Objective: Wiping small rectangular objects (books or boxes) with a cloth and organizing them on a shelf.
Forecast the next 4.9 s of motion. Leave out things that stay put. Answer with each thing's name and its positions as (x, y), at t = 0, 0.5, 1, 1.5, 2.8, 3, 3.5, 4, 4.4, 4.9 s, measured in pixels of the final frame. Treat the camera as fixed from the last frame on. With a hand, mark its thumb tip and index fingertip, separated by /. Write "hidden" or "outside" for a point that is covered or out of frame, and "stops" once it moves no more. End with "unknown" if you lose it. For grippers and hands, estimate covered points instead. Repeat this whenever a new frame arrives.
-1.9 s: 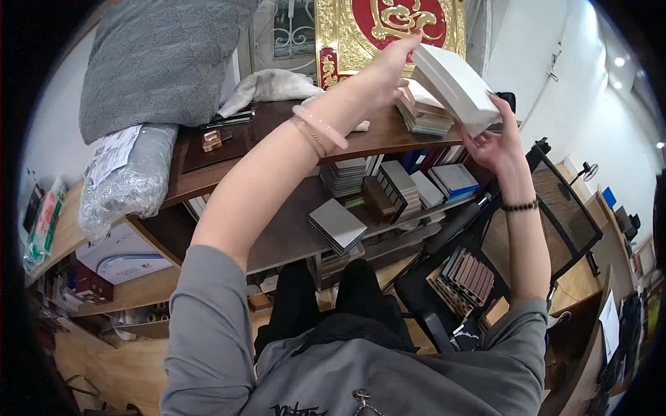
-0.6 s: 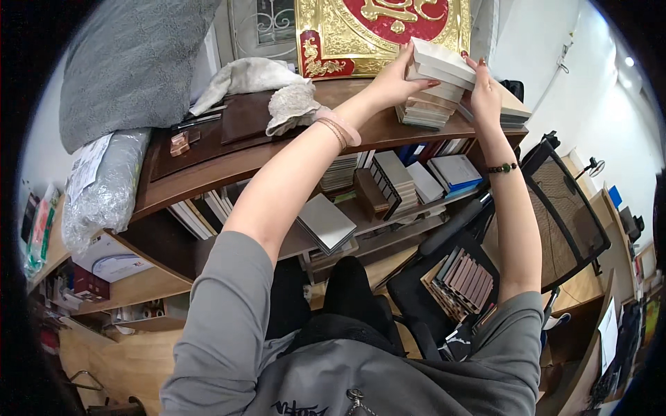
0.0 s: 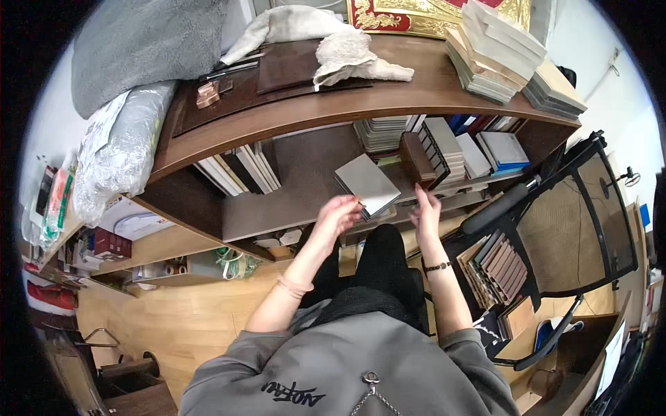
stack of dark-edged gray sample tiles: (367, 186) (363, 191) (360, 194) (452, 173) (415, 63) stops
small off-white cleaning cloth: (352, 59) (352, 59) (352, 59) (352, 59) (274, 58) (273, 64) (273, 64) (273, 64) (280, 53) (287, 29)
left hand: (354, 199)/(357, 196) (366, 194)/(370, 199) (358, 194)/(364, 209) (420, 273)/(430, 226) (301, 85)/(287, 54) (327, 215)/(341, 213) (341, 268)/(342, 254) (341, 264)/(343, 251) (276, 44)/(253, 22) outside
right hand: (418, 191)/(421, 189) (375, 226)/(403, 198) (377, 212)/(364, 192) (465, 227)/(513, 203) (447, 47)/(426, 58) (472, 79)/(442, 89) (379, 134)/(403, 116) (349, 220)/(366, 193) (376, 242)/(387, 218) (402, 219)/(401, 209)

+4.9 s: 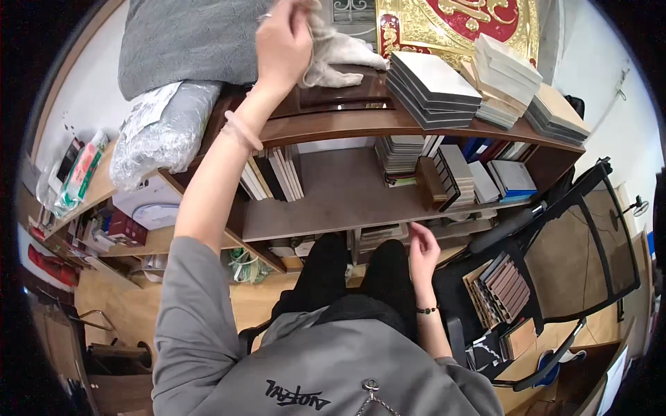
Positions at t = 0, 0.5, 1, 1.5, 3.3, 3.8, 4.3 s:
small off-white cleaning cloth: (325, 54) (306, 268) (411, 208) (373, 202) hidden (370, 196) (328, 218)
left hand: (300, 11)/(307, 7) (276, 251)/(276, 245) (429, 333)/(444, 300) (444, 398)/(495, 349) (282, 247)/(279, 251) stops
right hand: (414, 234)/(413, 226) (341, 256)/(319, 253) (399, 213)/(415, 201) (354, 218)/(355, 202) (320, 192)/(318, 185) (354, 194)/(354, 182) (324, 221)/(314, 209)

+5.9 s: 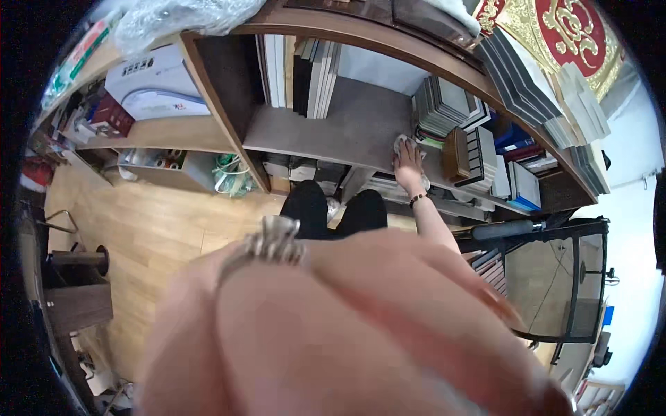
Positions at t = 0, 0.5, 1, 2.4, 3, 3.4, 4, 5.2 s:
small off-white cleaning cloth: (407, 154) (416, 162) (384, 162) hidden hidden hidden (364, 147) (400, 139)
left hand: (390, 369)/(473, 251) outside outside (353, 152)/(350, 122) (365, 147)/(365, 114) (360, 148)/(357, 114) (356, 149)/(356, 115) (348, 141)/(352, 122)
right hand: (394, 159)/(401, 142) (403, 171)/(409, 153) (375, 169)/(375, 155) (344, 126)/(349, 120) (384, 122)/(389, 117) (384, 117)/(389, 111) (356, 148)/(354, 134) (387, 142)/(392, 125)

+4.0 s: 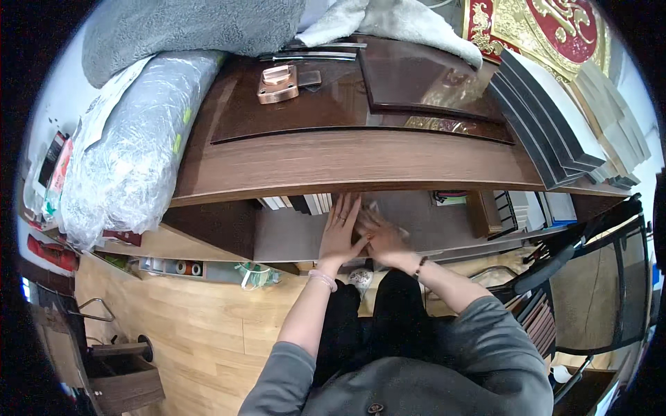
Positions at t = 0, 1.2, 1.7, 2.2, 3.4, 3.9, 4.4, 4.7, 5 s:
small off-white cleaning cloth: (377, 223) (414, 200) (402, 248) (369, 317) (358, 350) hidden hidden outside outside
left hand: (368, 232)/(357, 195) (358, 223)/(357, 199) (354, 244)/(355, 229) (331, 305)/(341, 284) (299, 341)/(333, 312) unknown
right hand: (369, 226)/(363, 211) (400, 208)/(401, 187) (414, 241)/(399, 231) (423, 333)/(436, 310) (452, 313)/(410, 317) unknown

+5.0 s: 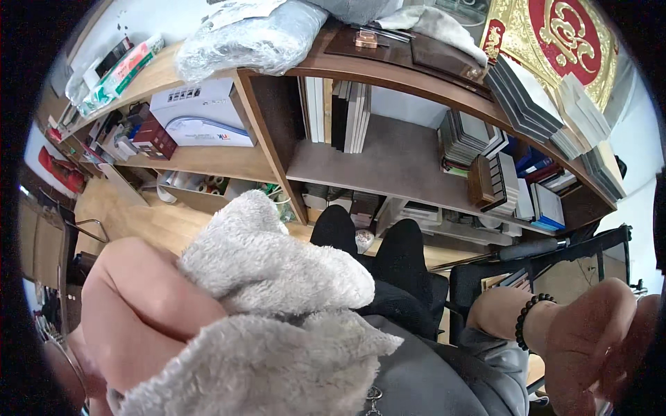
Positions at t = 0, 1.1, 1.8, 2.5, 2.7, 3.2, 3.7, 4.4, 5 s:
small off-white cleaning cloth: (265, 312) (336, 253) (404, 208) (423, 230) (388, 226) (386, 226) (382, 212) (359, 200) (324, 157)
left hand: (164, 363)/(147, 289) (329, 173)/(319, 169) (384, 207)/(403, 214) (367, 232)/(392, 198) (365, 210)/(369, 182) (310, 185)/(318, 170) (316, 215)/(307, 179) (361, 219)/(366, 211) (302, 228)/(303, 218)
right hand: (577, 376)/(579, 331) (455, 243)/(438, 221) (429, 204)/(415, 193) (454, 213)/(430, 200) (433, 217)/(407, 212) (459, 255)/(442, 243) (437, 231)/(434, 227) (364, 212)/(368, 193) (302, 170)/(308, 152)

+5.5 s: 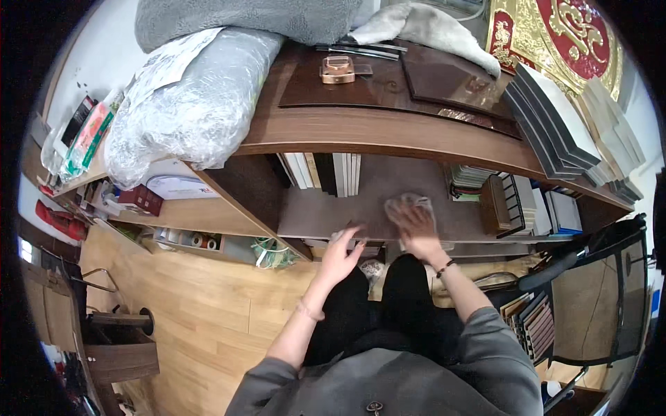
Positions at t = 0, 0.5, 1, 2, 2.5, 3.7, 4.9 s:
small off-white cleaning cloth: (411, 214) (390, 188) (414, 197) (467, 218) (428, 219) (415, 247) (493, 111)
left hand: (362, 243)/(360, 227) (374, 237)/(372, 206) (375, 235)/(374, 205) (374, 232)/(375, 203) (362, 229)/(370, 202) (341, 290)/(337, 266) (471, 358)/(493, 329)
right hand: (401, 229)/(393, 210) (368, 191)/(366, 175) (393, 192)/(394, 181) (450, 232)/(453, 212) (418, 233)/(418, 213) (454, 236)/(431, 226) (457, 252)/(503, 185)

